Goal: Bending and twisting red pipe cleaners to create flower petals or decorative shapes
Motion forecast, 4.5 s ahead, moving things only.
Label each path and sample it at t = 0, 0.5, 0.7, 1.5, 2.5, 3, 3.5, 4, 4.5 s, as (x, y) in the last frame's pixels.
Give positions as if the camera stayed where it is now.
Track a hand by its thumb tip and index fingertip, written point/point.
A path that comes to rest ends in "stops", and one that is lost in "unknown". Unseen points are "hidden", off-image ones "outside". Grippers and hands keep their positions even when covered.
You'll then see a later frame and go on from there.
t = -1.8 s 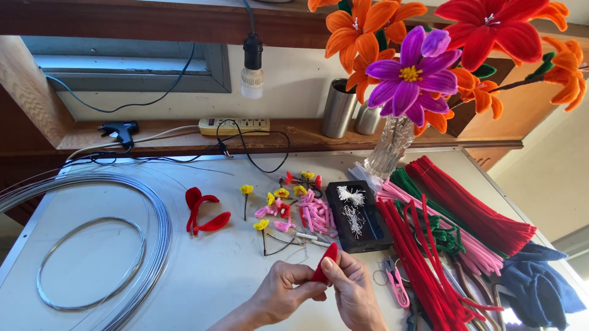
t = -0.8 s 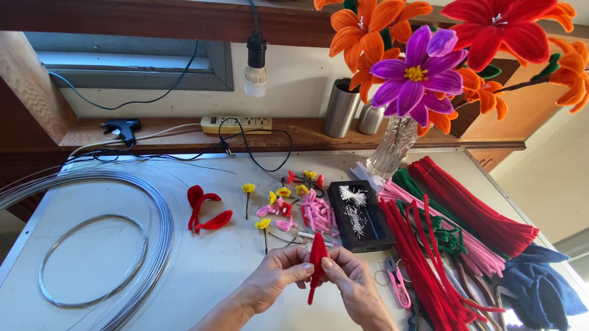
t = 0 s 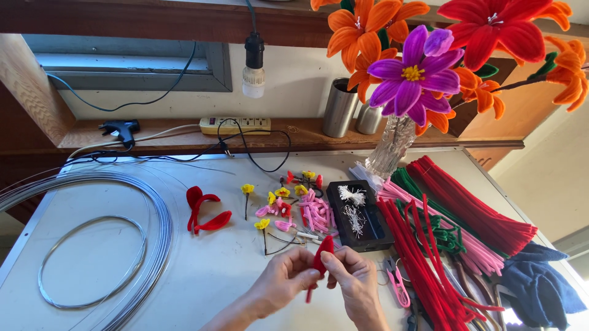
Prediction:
red pipe cleaner petal: (322, 257) (321, 266) (314, 275) (314, 279) (315, 269) (319, 267) (317, 273) (315, 264) (313, 265)
left hand: (319, 274)/(317, 268) (322, 282)/(329, 279) (317, 282)/(322, 285) (319, 285)/(321, 287) (319, 272)/(323, 281) (317, 283)/(318, 285) (321, 285)/(320, 289) (324, 276)/(327, 268) (316, 285)/(323, 265)
right hand: (324, 256)/(325, 269) (312, 266)/(303, 255) (311, 268)/(303, 253) (319, 267)/(315, 245) (316, 264)/(305, 253) (317, 262)/(312, 248) (321, 257)/(318, 247) (325, 259)/(322, 248) (325, 256)/(323, 246)

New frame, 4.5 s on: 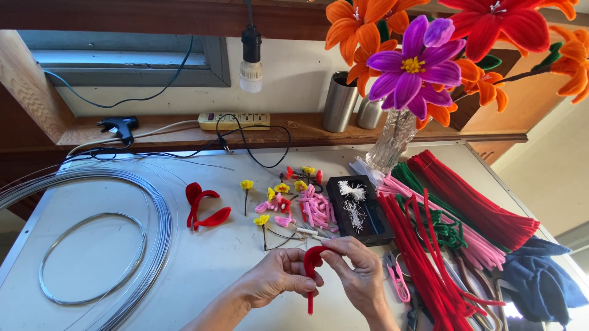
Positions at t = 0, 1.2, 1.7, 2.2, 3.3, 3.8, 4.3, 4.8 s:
red pipe cleaner petal: (312, 263) (319, 259) (321, 264) (318, 268) (326, 262) (327, 267) (330, 275) (329, 268)
left hand: (315, 283)/(322, 263) (317, 272)/(319, 266) (312, 266)/(317, 272) (303, 264)/(308, 264) (329, 284)/(327, 272) (330, 288)/(331, 277) (331, 296)/(334, 284) (322, 280)/(324, 274)
right hand: (324, 254)/(322, 244) (317, 256)/(315, 255) (313, 262)/(309, 261) (314, 260)/(307, 252) (332, 248)/(325, 238) (324, 253)/(324, 237) (324, 261)/(320, 255) (333, 251)/(317, 250)

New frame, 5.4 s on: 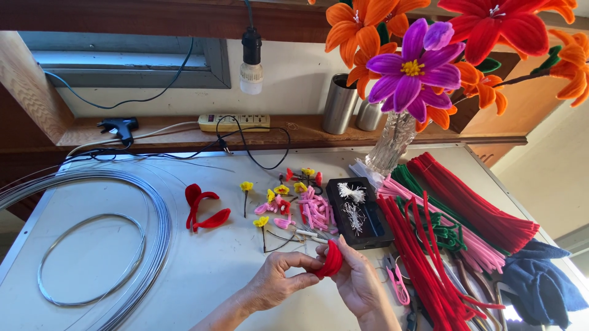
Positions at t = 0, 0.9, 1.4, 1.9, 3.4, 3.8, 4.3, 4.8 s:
red pipe cleaner petal: (331, 260) (317, 254) (315, 258) (310, 267) (296, 259) (295, 256) (295, 245) (261, 218)
left hand: (319, 279)/(324, 266) (312, 258)/(320, 264) (307, 265)/(315, 272) (307, 271)/(316, 279) (290, 250)/(297, 238) (289, 242)/(287, 227) (270, 236)/(295, 217) (256, 217)/(270, 211)
right hand: (341, 238)/(325, 246) (317, 254)/(314, 253) (310, 255)/(312, 244) (325, 260)/(309, 246) (297, 277)/(296, 269) (296, 276)/(296, 270) (319, 254)/(308, 247) (317, 253)/(318, 234)

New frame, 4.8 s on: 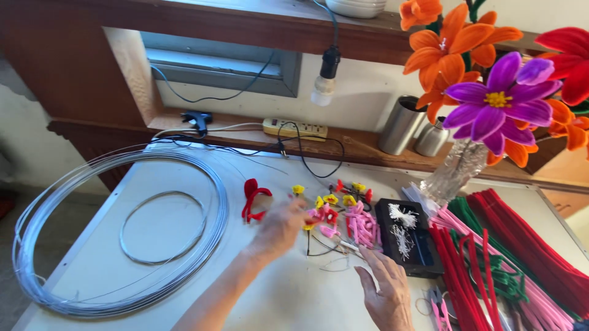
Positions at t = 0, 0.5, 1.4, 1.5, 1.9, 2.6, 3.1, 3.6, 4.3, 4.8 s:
red pipe cleaner petal: (311, 221) (250, 175) (252, 188) (258, 187) stops
red pipe cleaner: hidden hidden hidden hidden (480, 278) (521, 269) (340, 280) (344, 259) (349, 253) (368, 251)
red pipe cleaner: hidden hidden hidden hidden (474, 273) (523, 270) (343, 289) (357, 297) (380, 296) (380, 296)
left hand: (303, 220)/(317, 217) (244, 179)/(247, 176) (261, 191)/(258, 181) (287, 214)/(287, 199) (317, 278)/(319, 251) (329, 293)/(337, 264) (327, 285)/(331, 291) (304, 252)/(297, 262) (328, 257)/(334, 253) (350, 281)/(355, 287)
right hand: (358, 268)/(363, 248) (355, 269)/(357, 250) (410, 262)/(410, 255) (463, 274)/(465, 267) (474, 307)/(490, 326) (536, 302)/(531, 310) (350, 293)/(345, 294) (366, 300)/(368, 287) (369, 273)/(363, 272) (384, 263)/(377, 265)

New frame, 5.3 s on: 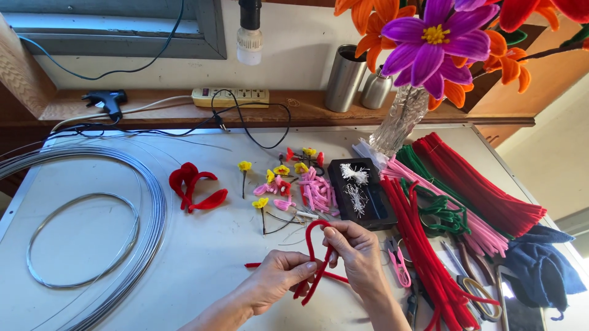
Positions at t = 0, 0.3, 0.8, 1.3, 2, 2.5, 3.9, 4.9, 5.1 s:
red pipe cleaner: (317, 226) (314, 229) (280, 210) (282, 215) (282, 224) (289, 237) (295, 238) (306, 260) (303, 267)
left hand: (317, 265)/(323, 272) (317, 270)/(322, 271) (288, 228)/(283, 244) (289, 230)/(294, 236) (275, 222)/(288, 213) (257, 224)/(255, 229) (266, 225)/(277, 217) (290, 265)/(292, 267) (290, 265)/(288, 273)
right hand: (327, 231)/(323, 230) (323, 233)/(320, 229) (303, 254)/(299, 242) (293, 259)/(286, 264) (295, 262)/(297, 268) (324, 257)/(322, 261) (321, 259)/(321, 263) (319, 265)/(321, 270) (314, 273)/(319, 274)

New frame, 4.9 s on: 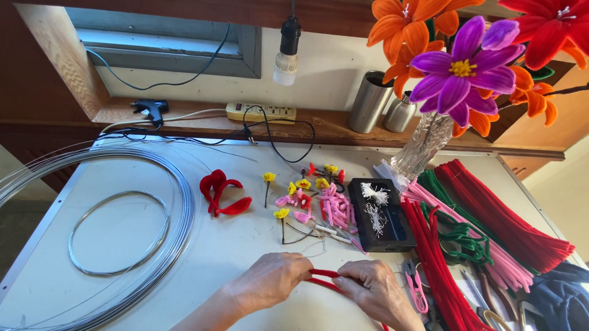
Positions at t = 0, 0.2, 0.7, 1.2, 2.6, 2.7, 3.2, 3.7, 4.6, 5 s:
red pipe cleaner: (322, 273) (319, 279) (309, 271) (313, 279) (325, 262) (325, 262) (326, 263) (323, 270) (321, 268) (331, 270)
left hand: (306, 277)/(308, 279) (306, 276)/(304, 285) (294, 268)/(286, 280) (302, 278)/(299, 282) (320, 279)/(319, 278) (323, 279)/(321, 278) (328, 275)/(329, 278) (317, 279)/(314, 287) (317, 276)/(311, 285) (324, 286)/(316, 294)
right hand: (335, 279)/(337, 285) (329, 287)/(334, 288) (340, 264)/(335, 256) (316, 284)/(317, 285) (332, 256)/(328, 258) (333, 254)/(330, 255) (333, 255)/(330, 251) (334, 262)/(329, 266) (331, 259)/(330, 265) (352, 264)/(338, 254)

